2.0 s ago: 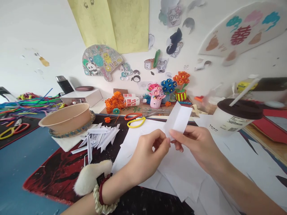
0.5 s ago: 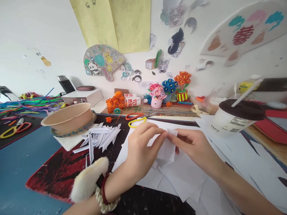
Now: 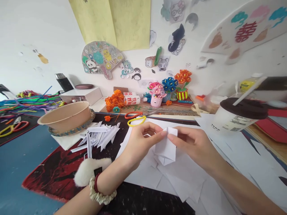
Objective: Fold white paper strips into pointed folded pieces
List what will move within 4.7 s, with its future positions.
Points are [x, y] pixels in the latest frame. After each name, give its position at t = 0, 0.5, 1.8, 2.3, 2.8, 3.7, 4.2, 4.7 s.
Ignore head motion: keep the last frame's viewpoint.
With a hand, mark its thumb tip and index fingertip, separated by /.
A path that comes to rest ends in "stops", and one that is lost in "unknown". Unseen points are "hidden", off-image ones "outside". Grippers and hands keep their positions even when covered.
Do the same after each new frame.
white folded paper piece: [166, 146] [170, 150] [171, 155] [171, 151] [171, 152] [173, 151] [175, 153] [176, 156]
left hand: [168, 132]/[164, 135] [168, 133]/[164, 138] [168, 134]/[167, 140] [163, 130]/[164, 138] [160, 131]/[162, 137] [166, 132]/[162, 139] [165, 132]/[165, 138] [165, 131]/[163, 142]
right hand: [167, 135]/[167, 142] [165, 140]/[166, 144] [166, 143]/[178, 151] [163, 143]/[178, 152] [163, 142]/[178, 151] [167, 137]/[191, 147] [167, 140]/[191, 148] unknown

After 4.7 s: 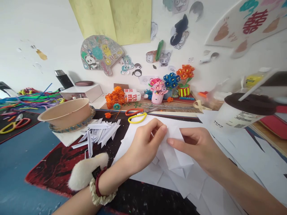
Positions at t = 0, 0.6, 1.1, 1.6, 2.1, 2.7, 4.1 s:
white folded paper piece: [177, 153] [175, 155] [179, 152] [171, 117] [171, 120] [171, 118] [169, 118]
left hand: [167, 127]/[164, 138] [163, 131]/[157, 142] [168, 127]/[165, 136] [162, 123]/[160, 131] [177, 136]/[173, 140] [176, 134]/[175, 142] [170, 130]/[167, 136]

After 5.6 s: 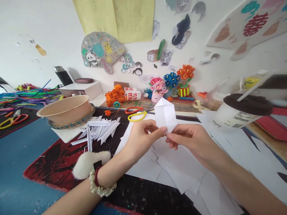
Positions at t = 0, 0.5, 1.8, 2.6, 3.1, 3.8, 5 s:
white folded paper piece: [165, 116] [164, 116] [170, 114] [169, 115] [171, 115] [173, 114] [174, 116]
left hand: [169, 124]/[164, 133] [168, 127]/[162, 136] [169, 127]/[158, 139] [170, 128]/[158, 140] [168, 126]/[164, 138] [177, 133]/[172, 143] [176, 136]/[169, 144]
right hand: [166, 134]/[166, 139] [167, 133]/[166, 140] [170, 127]/[169, 135] [170, 128]/[170, 135] [171, 127]/[172, 134] [173, 126]/[173, 133] [172, 127]/[175, 137]

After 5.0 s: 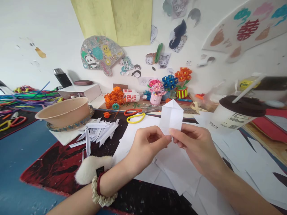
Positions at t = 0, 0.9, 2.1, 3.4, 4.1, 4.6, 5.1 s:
white folded paper piece: [171, 118] [164, 114] [167, 134] [167, 142] [166, 143] [167, 140] [166, 142]
left hand: [173, 137]/[167, 145] [170, 132]/[164, 141] [162, 137]/[158, 139] [158, 144]/[160, 147] [159, 155]/[167, 145] [157, 144]/[160, 143] [159, 141]/[157, 141]
right hand: [170, 129]/[173, 139] [169, 128]/[169, 136] [171, 127]/[170, 124] [186, 144]/[175, 150] [185, 152]/[169, 149] [182, 139]/[173, 141] [174, 139]/[172, 141]

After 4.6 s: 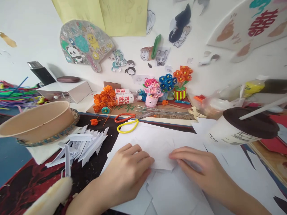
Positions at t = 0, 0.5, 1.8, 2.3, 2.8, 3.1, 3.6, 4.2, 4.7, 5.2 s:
white folded paper piece: [162, 161] [161, 163] [161, 159] [160, 160] [159, 164] [158, 165] [161, 167] stops
left hand: [150, 167]/[154, 165] [153, 160]/[151, 161] [157, 157]/[157, 152] [151, 155]/[154, 154] [149, 157]/[153, 158] [149, 157]/[154, 160] [150, 161]/[154, 163] [153, 165]/[158, 162] [153, 166]/[154, 165] [153, 166]/[157, 164]
right hand: [179, 161]/[169, 161] [170, 160]/[168, 161] [171, 155]/[169, 157] [173, 155]/[169, 159] [173, 161]/[167, 160] [175, 161]/[169, 165] [179, 162]/[164, 163] [174, 167]/[163, 165] [173, 165]/[166, 163] [174, 166]/[165, 170]

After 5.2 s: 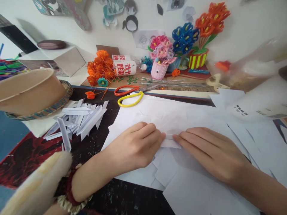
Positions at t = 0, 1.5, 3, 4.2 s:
white folded paper piece: [170, 142] [169, 143] [164, 142] [172, 144]
left hand: [160, 142]/[164, 139] [160, 140]/[158, 139] [148, 133]/[156, 135] [158, 139]/[163, 135]
right hand: [186, 141]/[175, 145] [187, 146]/[178, 147] [199, 142]/[171, 139] [202, 138]/[179, 134]

